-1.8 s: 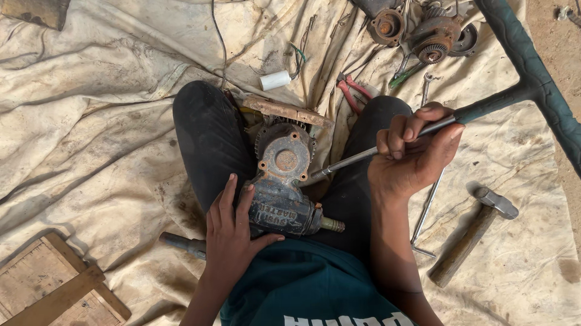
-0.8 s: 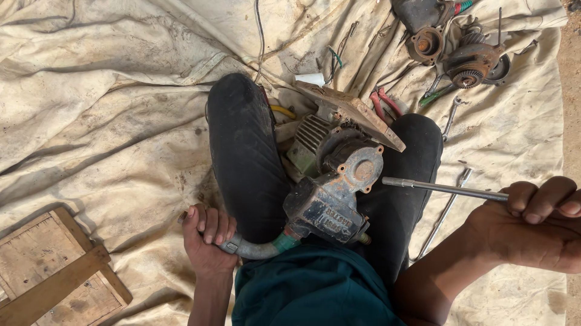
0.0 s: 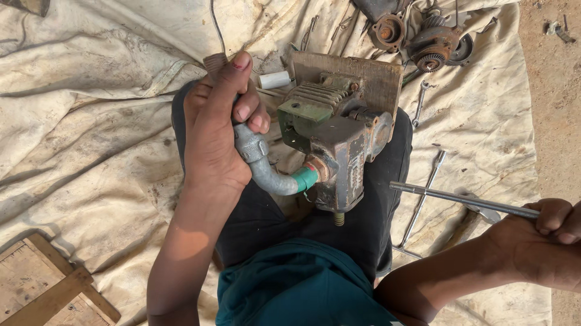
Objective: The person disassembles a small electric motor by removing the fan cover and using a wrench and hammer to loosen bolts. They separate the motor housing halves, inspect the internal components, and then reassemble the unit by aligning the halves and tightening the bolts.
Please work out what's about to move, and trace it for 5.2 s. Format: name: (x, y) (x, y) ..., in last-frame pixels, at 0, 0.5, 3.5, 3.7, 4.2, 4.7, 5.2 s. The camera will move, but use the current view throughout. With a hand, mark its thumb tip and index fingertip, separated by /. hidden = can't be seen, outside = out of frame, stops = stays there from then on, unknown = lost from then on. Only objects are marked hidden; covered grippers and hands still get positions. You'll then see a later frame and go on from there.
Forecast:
green finned electric motor on a wooden base: (327, 101) (314, 97) (360, 81) (362, 80) (377, 82) (360, 67) (355, 67)
dark metal pump housing with a curved pipe: (338, 163) (268, 160) (417, 69) (419, 70) (437, 63) (445, 47) (434, 48)
T-handle socket wrench with a green grip: (527, 213) (482, 203) (438, 205) stops
left hand: (235, 63)/(233, 97) (85, 65)/(110, 97) unknown
right hand: outside/(574, 250) (551, 234)/(512, 220) (400, 124)/(414, 111) (399, 123)/(414, 110) (415, 117)/(429, 107) (440, 96)/(445, 100) (437, 96)/(437, 95)

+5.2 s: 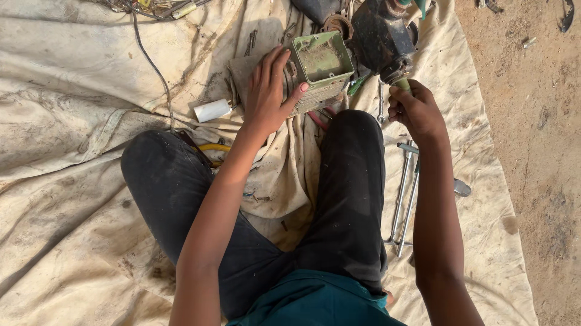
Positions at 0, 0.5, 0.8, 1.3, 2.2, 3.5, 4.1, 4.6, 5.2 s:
hammer with a wooden handle: (460, 189) (442, 209) (445, 215) (334, 154) (182, 196) (455, 91) (403, 100) (280, 233) (351, 117)
left hand: (310, 82)/(288, 44) (255, 78)/(246, 62) (246, 89)/(227, 83) (244, 60)/(218, 37) (243, 68)/(218, 46) (258, 79)/(229, 57) (246, 78)/(219, 57) (250, 78)/(222, 60) (263, 93)/(237, 68)
right hand: (394, 89)/(393, 86) (424, 217)/(448, 223) (429, 220)/(426, 235) (349, 205)/(358, 180) (284, 233)/(318, 188) (410, 174)/(425, 163) (408, 135)/(412, 131) (251, 255)/(237, 238) (363, 197)/(369, 172)

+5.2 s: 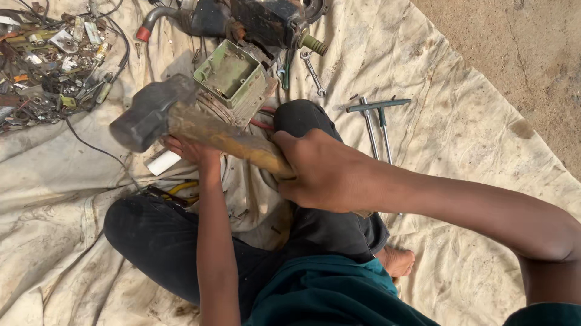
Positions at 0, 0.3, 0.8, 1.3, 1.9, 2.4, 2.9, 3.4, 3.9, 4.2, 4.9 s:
green finned electric motor on a wooden base: (231, 86) (231, 86) (231, 86) (231, 86) (231, 86) (233, 96) (236, 96) (233, 94) (216, 120) (195, 156) (173, 177)
dark metal pump housing with a curved pipe: (271, 20) (271, 20) (271, 20) (271, 20) (271, 20) (271, 20) (271, 20) (332, 51) stops
hammer with a wooden handle: (213, 134) (156, 209) (230, 117) (302, 68) (449, 167) (449, 176) stops
left hand: (211, 117)/(177, 108) (190, 113)/(155, 111) (200, 123)/(168, 121) (190, 118)/(161, 113) (184, 111)/(163, 103) (259, 106)/(224, 56) (241, 128)/(215, 90) (239, 130)/(213, 92) (232, 161)/(196, 138) (223, 197)/(169, 194) (176, 221)/(176, 206)
right hand: (288, 188)/(290, 160) (166, 257)/(153, 227) (281, 160)/(295, 151) (313, 114)/(324, 111) (451, 189)/(467, 185) (286, 75)/(278, 82) (269, 106)/(263, 108) (332, 67)/(361, 63) (292, 55)/(279, 69) (233, 87)/(207, 113) (186, 130)/(160, 124)

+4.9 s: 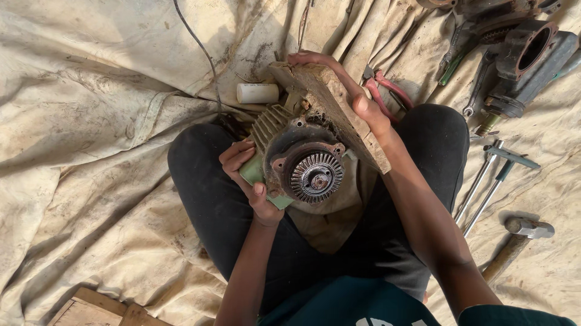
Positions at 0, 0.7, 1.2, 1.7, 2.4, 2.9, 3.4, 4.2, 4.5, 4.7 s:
green finned electric motor on a wooden base: (304, 149) (332, 200) (322, 185) (308, 188) (309, 186) (319, 166) (339, 179) (319, 194) (341, 187) (360, 180)
dark metal pump housing with a curved pipe: (531, 68) (531, 68) (531, 68) (519, 65) (544, 115) (464, 182) (464, 190) (430, 211) (456, 193) (478, 176)
left hand: (258, 182)/(252, 153) (277, 191)/(301, 166) (285, 165)/(290, 152) (276, 168)/(283, 156) (274, 163)/(282, 151) (280, 140)/(295, 134) (301, 164)/(310, 150) (261, 188)/(283, 180) (290, 176)/(303, 175) (314, 170)/(323, 169)
right hand: (357, 102)/(298, 55) (402, 196)/(393, 128) (520, 107)/(564, 105) (485, 92)/(505, 68) (534, 143)/(542, 127) (463, 237)/(492, 171) (430, 228)/(503, 191) (402, 245)/(450, 209) (430, 229)/(474, 192) (451, 209)/(501, 169)

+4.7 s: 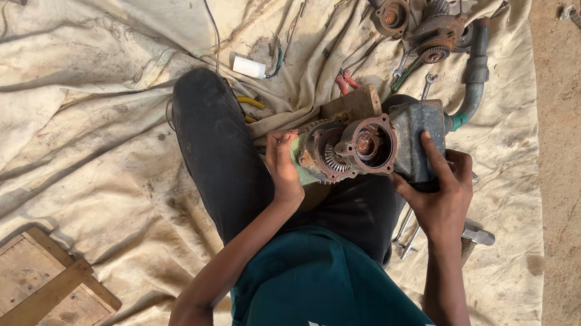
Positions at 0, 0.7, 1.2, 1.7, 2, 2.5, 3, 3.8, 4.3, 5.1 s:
green finned electric motor on a wooden base: (322, 147) (321, 151) (310, 110) stops
dark metal pump housing with a curved pipe: (410, 140) (410, 148) (398, 159) (397, 160) (396, 161) (394, 161) (394, 159) (394, 174) (389, 168) (390, 170)
left hand: (286, 138)/(294, 141) (273, 144)/(284, 138) (356, 200)/(341, 142) (348, 210)/(327, 179) (341, 204)/(340, 159) (313, 168)/(316, 172) (333, 160)/(320, 132) (344, 177)/(352, 159) (354, 213)/(345, 173) (363, 198)/(345, 162)
right hand: (394, 178)/(425, 134) (383, 189)/(414, 151) (379, 205)/(402, 165) (375, 210)/(394, 167) (375, 211)/(395, 165) (373, 208)/(389, 168) (369, 204)/(388, 163) (403, 188)/(409, 180) (392, 189)/(401, 177) (389, 190)/(403, 177)

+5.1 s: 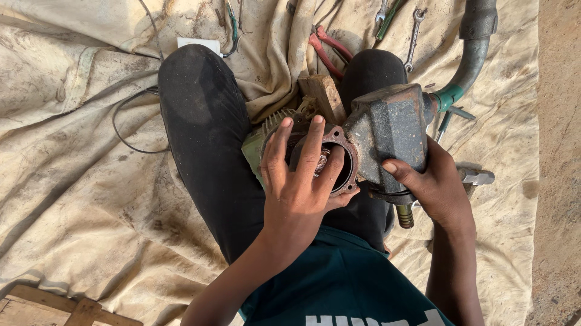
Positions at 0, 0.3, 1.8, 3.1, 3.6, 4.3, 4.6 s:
dark metal pump housing with a curved pipe: (386, 140) (386, 141) (354, 218) (336, 209) (333, 204) (327, 196) (339, 201)
left hand: (362, 182)/(336, 149) (356, 193)/(335, 153) (380, 321)/(334, 272) (248, 253)/(255, 205) (223, 229)/(247, 188) (222, 164)/(236, 147) (228, 168)/(243, 151)
right hand: (389, 167)/(398, 140) (388, 168)/(398, 143) (377, 214)/(345, 183) (363, 219)/(326, 191) (361, 222)/(327, 187) (340, 244)/(338, 202) (352, 264)/(361, 214)

